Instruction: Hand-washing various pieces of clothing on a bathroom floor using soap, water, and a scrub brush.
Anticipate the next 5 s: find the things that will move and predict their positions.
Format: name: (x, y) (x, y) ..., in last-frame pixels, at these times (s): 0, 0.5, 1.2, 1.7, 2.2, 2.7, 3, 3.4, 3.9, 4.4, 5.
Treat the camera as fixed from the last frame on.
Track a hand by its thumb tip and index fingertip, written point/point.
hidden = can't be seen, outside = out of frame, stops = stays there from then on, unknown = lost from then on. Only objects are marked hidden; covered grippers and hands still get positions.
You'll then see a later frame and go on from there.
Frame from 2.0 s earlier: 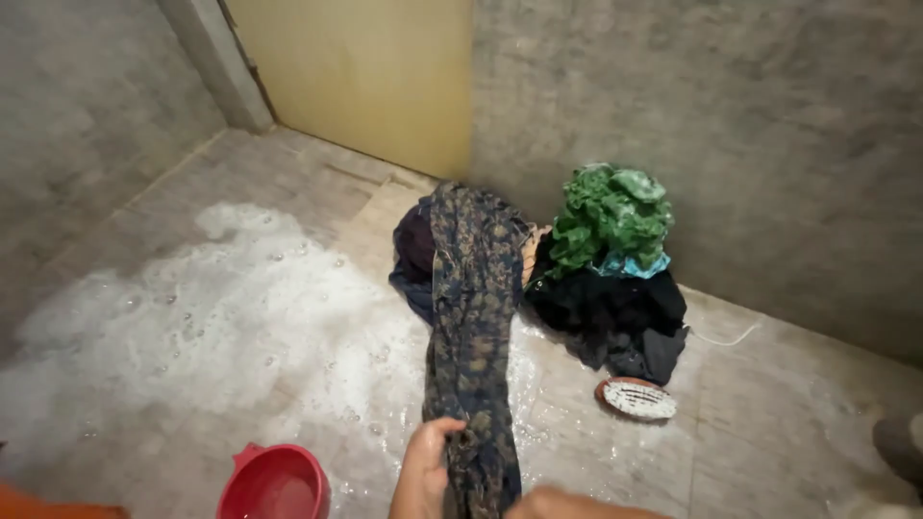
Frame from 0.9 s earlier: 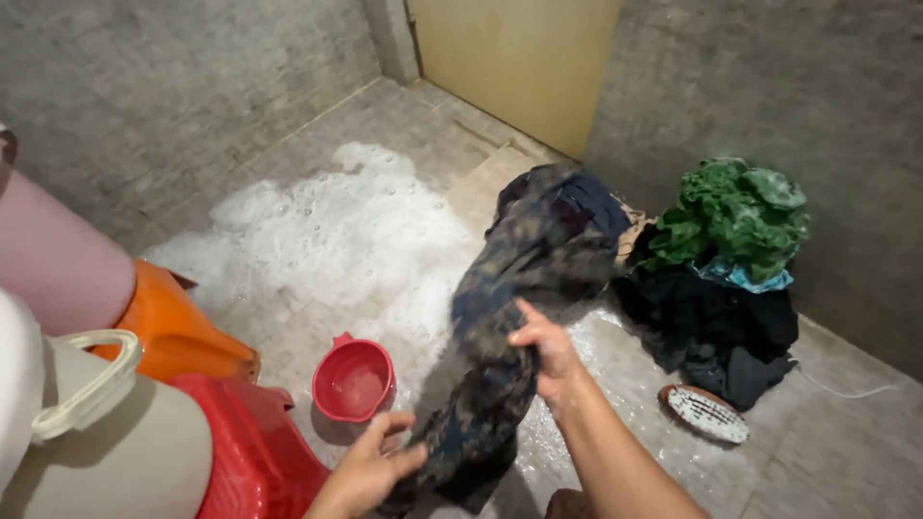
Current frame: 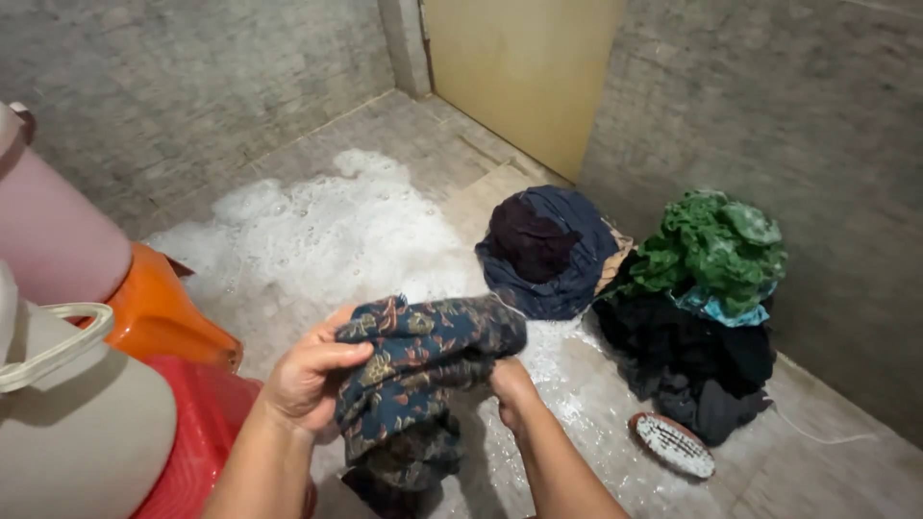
dark floral-print garment: (415, 382) (421, 410) (407, 384) (486, 319) (472, 250) (387, 62) (406, 297) (442, 355) (441, 338) stops
orange scrub brush with white bristles: (672, 445) (672, 445) (672, 445) (672, 445) (672, 445) (672, 445) (672, 445) (672, 445) (663, 411) (649, 399) (489, 415)
left hand: (361, 342)/(384, 308) (425, 407)/(382, 327) (323, 327)/(319, 305) (352, 346)/(356, 317) (308, 154)/(323, 173) outside (407, 317)/(401, 294) (444, 462)/(447, 449) (430, 466)/(427, 452) (430, 498)/(421, 451) outside/(418, 449)
right hand: (484, 361)/(478, 351) (445, 371)/(433, 337) (544, 287)/(524, 274) (574, 120)/(577, 129) (589, 78)/(593, 52) outside (533, 297)/(515, 275) (575, 432)/(571, 406) (676, 435)/(700, 404) (641, 413)/(666, 409) (504, 424)/(506, 408)

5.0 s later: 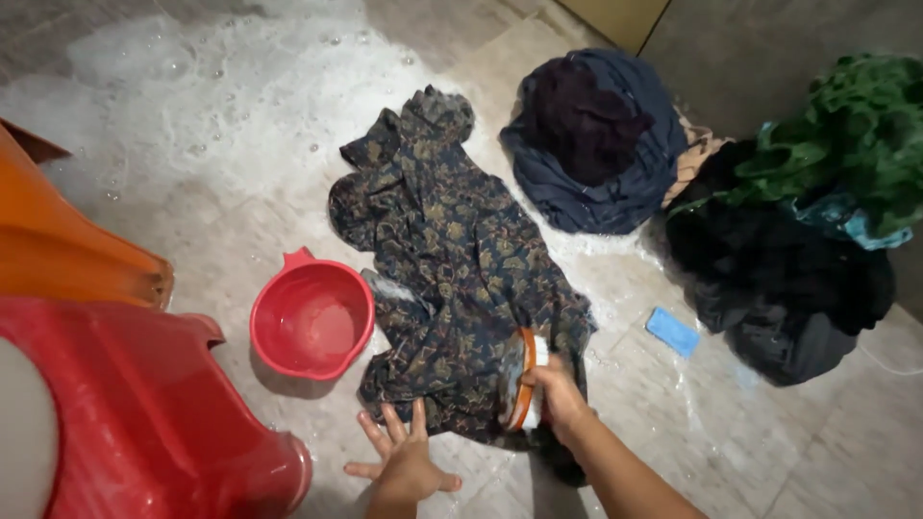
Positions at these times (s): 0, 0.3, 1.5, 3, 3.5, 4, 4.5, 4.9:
dark floral-print garment: (461, 274) (461, 274) (499, 251) (479, 274) (410, 451) (410, 451) (410, 451) (503, 317)
orange scrub brush with white bristles: (525, 379) (538, 358) (678, 369) (634, 270) stops
blue soap bar: (672, 330) (672, 330) (672, 330) (554, 319) (295, 275) (146, 490) (156, 486) (156, 486)
left hand: (460, 490)/(415, 401) (460, 491)/(415, 400) (555, 468)/(546, 382) (518, 427)/(507, 377) (329, 509)/(334, 474) (162, 361)/(163, 380) (308, 355)/(291, 366) (371, 374)/(346, 363)
right hand: (529, 377)/(526, 353) (531, 373)/(560, 331) (673, 404)/(679, 352) (567, 287)/(545, 263) (282, 226)/(287, 262) (176, 439)/(179, 439) (402, 360)/(399, 363) (481, 353)/(492, 329)

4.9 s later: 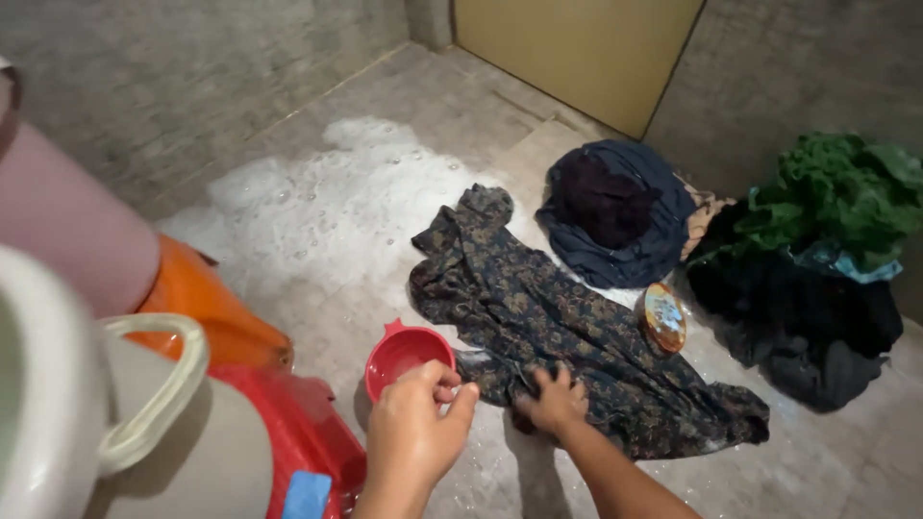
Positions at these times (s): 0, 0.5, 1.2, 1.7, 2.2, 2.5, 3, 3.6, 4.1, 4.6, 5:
dark floral-print garment: (562, 332) (600, 342) (721, 263) (667, 270) (626, 258) (641, 269) (657, 263) (700, 248) (674, 282) (657, 274) (633, 277)
orange scrub brush with white bristles: (662, 317) (662, 317) (662, 317) (665, 294) (580, 349) (732, 407) (561, 357) (755, 409) (571, 347) (817, 427) (591, 330)
left hand: (473, 386)/(453, 382) (521, 442)/(511, 413) (577, 383)/(574, 349) (573, 411)/(545, 365) (573, 429)/(538, 362) (569, 426)/(535, 361) (548, 397)/(513, 347) (557, 361)/(560, 290) (529, 379)/(517, 348) (510, 363)/(522, 315) (500, 363)/(492, 345)
right hand: (535, 394)/(542, 373) (700, 449)/(697, 432) (752, 446)/(766, 413) (651, 306)/(670, 279) (573, 354)/(613, 319) (690, 401)/(741, 391) (574, 368)/(607, 342) (721, 404)/(788, 390) (585, 358)/(621, 333) (748, 389)/(802, 394) (598, 339)/(630, 311)

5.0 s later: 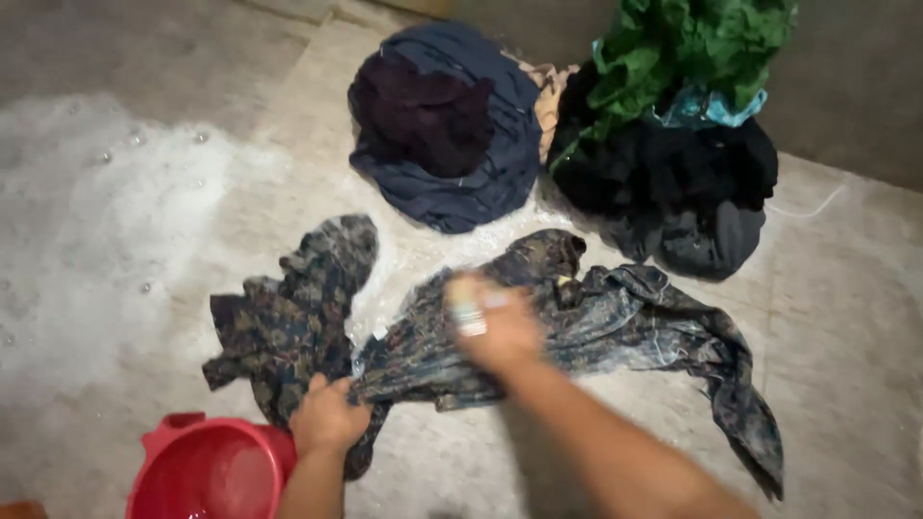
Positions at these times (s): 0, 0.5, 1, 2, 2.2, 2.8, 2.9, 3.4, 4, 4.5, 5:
dark floral-print garment: (440, 353) (506, 333) (463, 339) (478, 334) (463, 349) (490, 332) (473, 344) (432, 344) (465, 325) (462, 328) (474, 326)
orange scrub brush with white bristles: (466, 306) (432, 317) (598, 243) (395, 350) (573, 291) (404, 361) (548, 334) (498, 268) (664, 269) (534, 274) (362, 343)
right hand: (472, 328)/(497, 275) (441, 336)/(479, 287) (546, 262)/(591, 227) (405, 366)/(427, 306) (558, 315)/(586, 276) (428, 380)/(439, 329) (535, 345)/(547, 324) (487, 290)/(529, 266) (602, 277)/(656, 256) (515, 302)/(544, 265) (382, 346)/(405, 305)

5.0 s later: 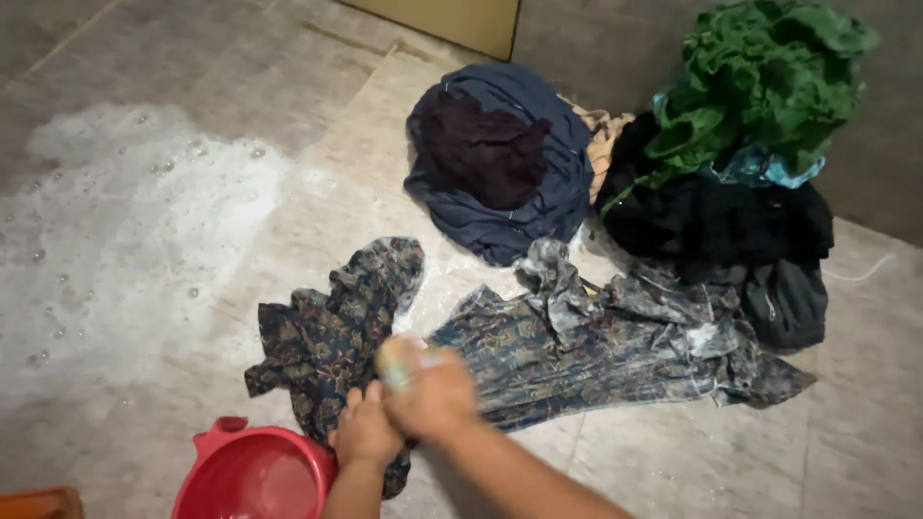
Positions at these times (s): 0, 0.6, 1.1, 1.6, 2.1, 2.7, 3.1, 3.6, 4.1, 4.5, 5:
dark floral-print garment: (512, 360) (488, 385) (509, 369) (472, 403) (410, 412) (474, 364) (485, 417) (480, 371) (484, 370) (506, 365) (515, 359)
orange scrub brush with white bristles: (402, 366) (654, 336) (541, 473) (572, 400) (420, 335) (648, 371) (470, 373) (802, 376) (655, 340) (657, 333) (690, 354)
left hand: (408, 427)/(386, 396) (414, 435)/(387, 360) (492, 314)/(474, 282) (483, 498)/(458, 449) outside/(403, 476) (424, 428)/(419, 401) (455, 517)/(453, 466) (422, 388)/(401, 347) (432, 413)/(376, 363) stops
right hand: (421, 372)/(448, 333) (615, 349)/(666, 315) (557, 448)/(577, 430) (559, 389)/(570, 360) (420, 334)/(414, 323) (648, 349)/(651, 334) (463, 381)/(452, 323) (792, 334)/(787, 342) (669, 318)/(669, 314) (643, 321)/(650, 321) (649, 362)/(683, 336)

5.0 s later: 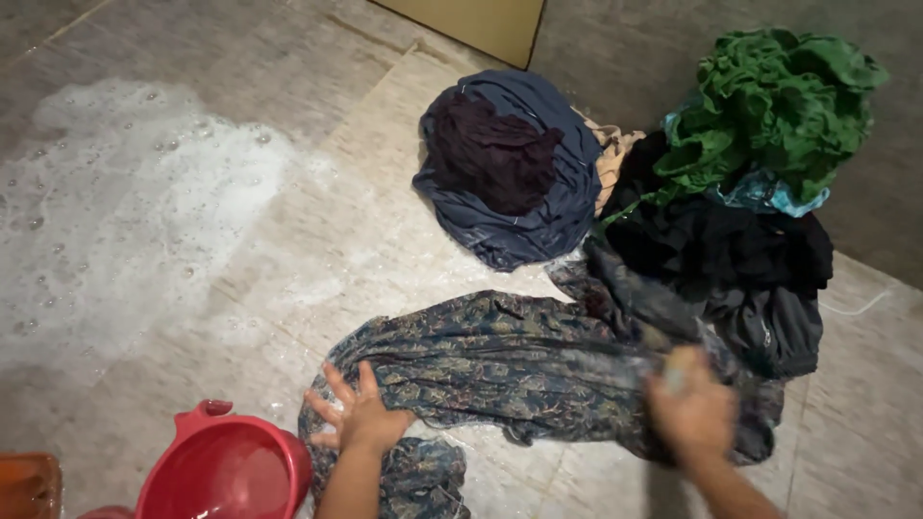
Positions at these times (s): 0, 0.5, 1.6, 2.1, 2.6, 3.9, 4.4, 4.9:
dark floral-print garment: (505, 368) (549, 385) (514, 384) (546, 390) (530, 384) (542, 417) (530, 416) (525, 400)
orange scrub brush with white bristles: (681, 375) (412, 342) (577, 290) (414, 362) (721, 416) (706, 433) (578, 352) (583, 387)
left hand: (418, 418)/(363, 362) (413, 424)/(367, 365) (409, 422)/(364, 367) (405, 412)/(360, 367) (403, 416)/(358, 360) (500, 435)/(454, 345) stops
right hand: (638, 380)/(675, 356) (437, 368)/(460, 326) (558, 318)/(585, 290) (421, 378)/(457, 336) (656, 405)/(713, 396) (663, 434)/(721, 417) (565, 380)/(596, 340) (573, 401)/(614, 376)

